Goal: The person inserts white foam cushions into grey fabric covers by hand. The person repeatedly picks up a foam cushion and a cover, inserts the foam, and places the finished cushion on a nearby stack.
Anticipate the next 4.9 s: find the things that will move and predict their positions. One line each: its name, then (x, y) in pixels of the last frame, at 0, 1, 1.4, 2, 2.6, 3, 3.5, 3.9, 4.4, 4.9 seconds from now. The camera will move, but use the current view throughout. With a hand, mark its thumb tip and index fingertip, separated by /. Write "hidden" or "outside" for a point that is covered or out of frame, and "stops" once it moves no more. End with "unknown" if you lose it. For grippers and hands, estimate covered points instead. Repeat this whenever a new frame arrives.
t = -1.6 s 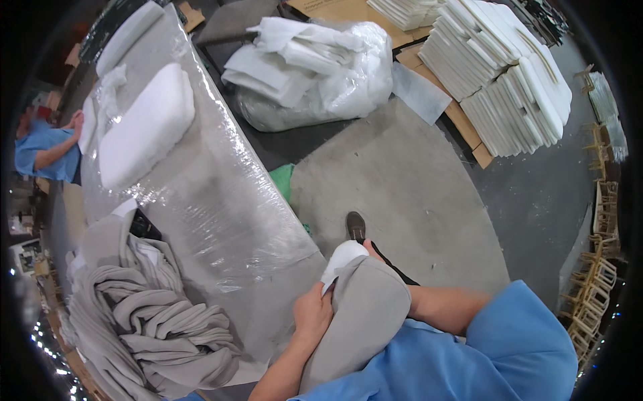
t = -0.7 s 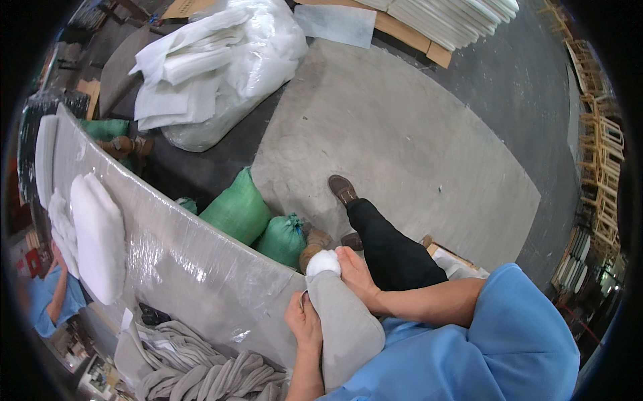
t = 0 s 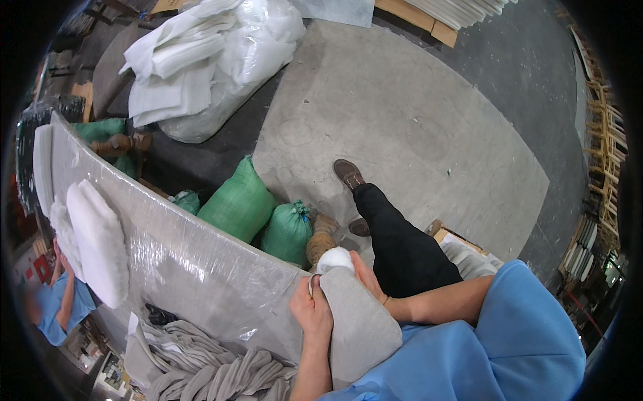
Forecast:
foam cushion in grey fabric cover: (357, 329) (375, 322) (380, 311) (377, 306) (370, 317) (362, 319) (319, 321) (338, 325) (339, 333) (315, 363)
left hand: (314, 277)/(316, 283) (345, 263)/(339, 268) (348, 244)/(342, 254) (352, 238)/(350, 247) (370, 261)/(373, 246) (349, 264)/(354, 246) (301, 319)/(300, 300) (305, 320)/(308, 302) (299, 344)/(296, 331) (273, 390)/(274, 368)
right hand: (349, 265)/(345, 257) (354, 251)/(354, 251) (353, 232)/(359, 233) (360, 238)/(360, 243) (380, 199)/(354, 207) (374, 202)/(349, 207) (410, 203)/(348, 205) (339, 237)/(316, 260) (341, 257)/(329, 258) (372, 345)/(325, 362)

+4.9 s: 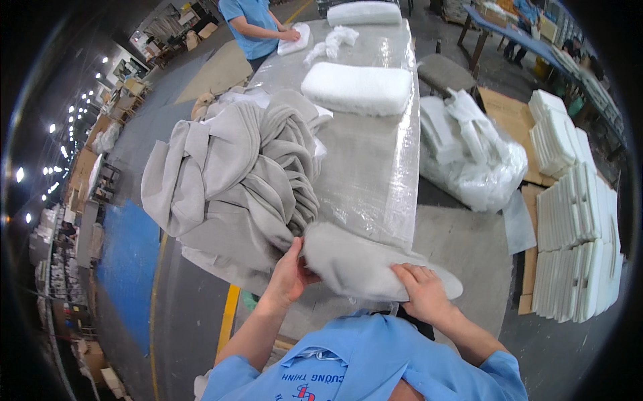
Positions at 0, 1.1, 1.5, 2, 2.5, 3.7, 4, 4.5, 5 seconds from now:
foam cushion in grey fabric cover: (370, 267) (339, 273) (352, 283) (386, 264) (376, 253) (358, 278) (368, 285) (368, 291) (382, 296)
left hand: (298, 240)/(314, 240) (333, 261)/(344, 269) (350, 263)/(354, 271) (413, 250)/(401, 251) (414, 244)/(402, 242) (403, 269)/(402, 260) (414, 278)/(413, 275) (417, 271)/(410, 273) (426, 274)/(419, 274)
right hand: (406, 297)/(394, 268) (388, 262)/(394, 262) (394, 275)/(393, 282) (389, 268)/(384, 263) (387, 257)/(380, 254) (400, 274)/(391, 273) (409, 282)/(398, 281) (412, 278)/(403, 279) (423, 279)/(417, 278)

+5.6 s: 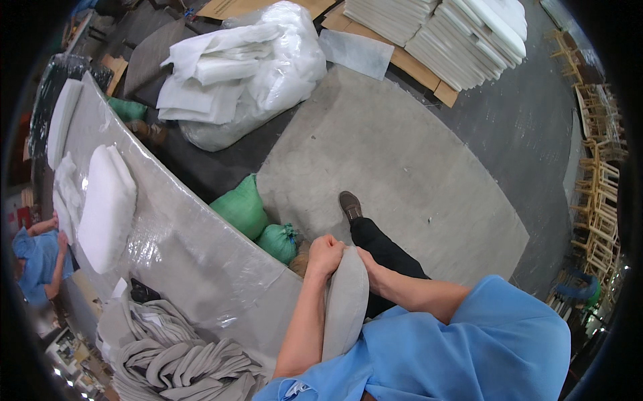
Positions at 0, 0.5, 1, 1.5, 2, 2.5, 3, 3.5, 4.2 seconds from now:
foam cushion in grey fabric cover: (346, 306) (344, 303) (324, 313) (336, 317) (317, 309) (317, 315) (311, 314) (313, 320) (317, 339)
left hand: (341, 243)/(336, 252) (333, 245)/(331, 250) (297, 308)/(308, 302) (312, 300)/(307, 293) (278, 318)/(278, 316) (298, 342)/(301, 338) (289, 344)/(296, 339) (311, 352)/(318, 348) (337, 374)/(334, 365)
right hand: (343, 245)/(334, 253) (337, 248)/(335, 255) (350, 245)/(334, 257) (322, 231)/(334, 261) (282, 298)/(278, 277) (270, 300)/(272, 278) (255, 300)/(258, 286) (256, 308)/(259, 294) (245, 296)/(254, 287)

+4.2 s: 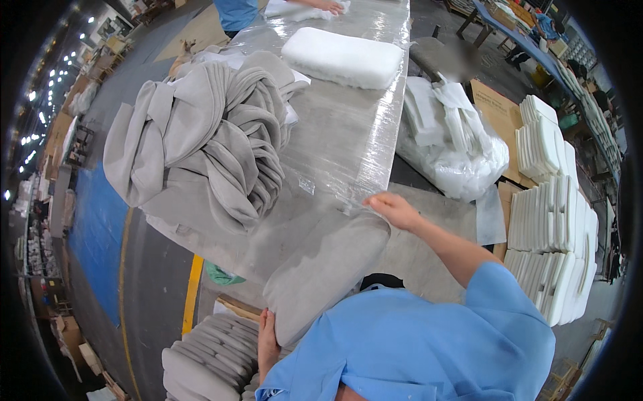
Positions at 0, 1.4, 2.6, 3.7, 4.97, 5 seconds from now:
foam cushion in grey fabric cover: (323, 273) (322, 286) (310, 280) (336, 282) (323, 278) (316, 272)
left hand: (271, 310)/(270, 304) (298, 289)/(298, 289) (290, 270)/(287, 269) (290, 319)/(288, 326) (265, 303)/(261, 299) (261, 302)/(252, 296)
right hand: (365, 199)/(361, 204) (343, 310)/(313, 318) (307, 239)/(300, 239) (366, 219)/(376, 208) (354, 205)/(360, 211) (357, 196)/(361, 204)

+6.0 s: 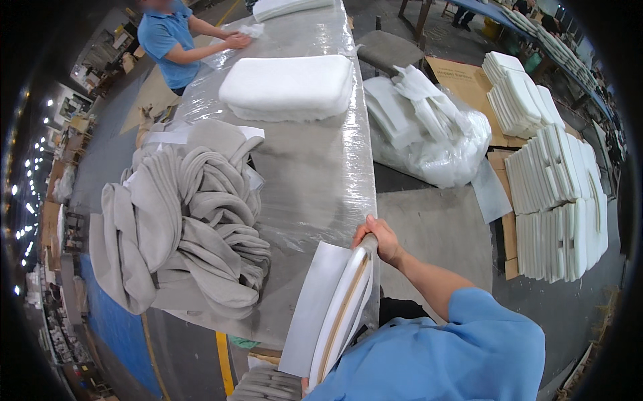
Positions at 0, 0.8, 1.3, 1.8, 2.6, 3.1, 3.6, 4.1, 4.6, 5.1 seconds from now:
foam cushion in grey fabric cover: (337, 313) (333, 314) (316, 295) (343, 266) (324, 276) (318, 281) (327, 270) (310, 344) (314, 365) (306, 352)
left hand: (297, 351)/(275, 344) (282, 351)/(254, 341) (331, 362)/(297, 346) (304, 250)/(296, 228) (288, 164)/(302, 171) (277, 181)/(293, 178) (269, 185)/(284, 190) (288, 319)/(239, 266) (311, 360)/(260, 314) outside/(263, 379)
right hand: (367, 214)/(354, 245) (369, 225)/(357, 246) (343, 167)/(319, 197) (333, 179)/(308, 181) (310, 160)/(294, 173) (284, 156)/(277, 168) (297, 168)/(281, 193) (244, 286)/(240, 270) (286, 327)/(251, 297) (315, 262)/(312, 265)

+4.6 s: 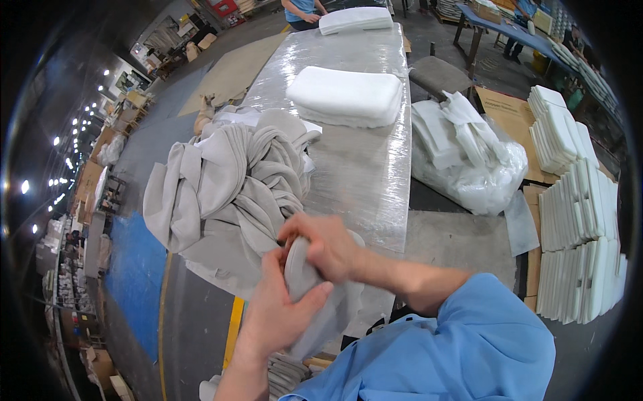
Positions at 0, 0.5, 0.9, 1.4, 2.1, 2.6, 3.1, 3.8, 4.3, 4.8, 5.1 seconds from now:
foam cushion in grey fabric cover: (327, 299) (319, 311) (305, 329) (343, 273) (360, 263) (354, 268) (343, 259) (358, 255) (356, 252) (360, 254) (356, 261)
left hand: (325, 295)/(293, 251) (312, 364)/(276, 320) (265, 375)/(253, 364) (327, 334)/(340, 331) (335, 215)/(326, 205) (316, 200)/(317, 197) (315, 206)/(318, 203) (318, 165)/(327, 157) (322, 156)/(327, 151) (308, 149)/(332, 146) (351, 153)/(370, 163)
right hand: (316, 239)/(291, 232) (345, 239)/(342, 244) (341, 246)/(339, 255) (337, 202)/(319, 190) (317, 186)/(316, 182) (322, 190)/(320, 192) (326, 195)/(325, 198) (334, 156)/(326, 155) (335, 170)/(337, 156) (331, 196)/(327, 191) (330, 200)/(327, 198)

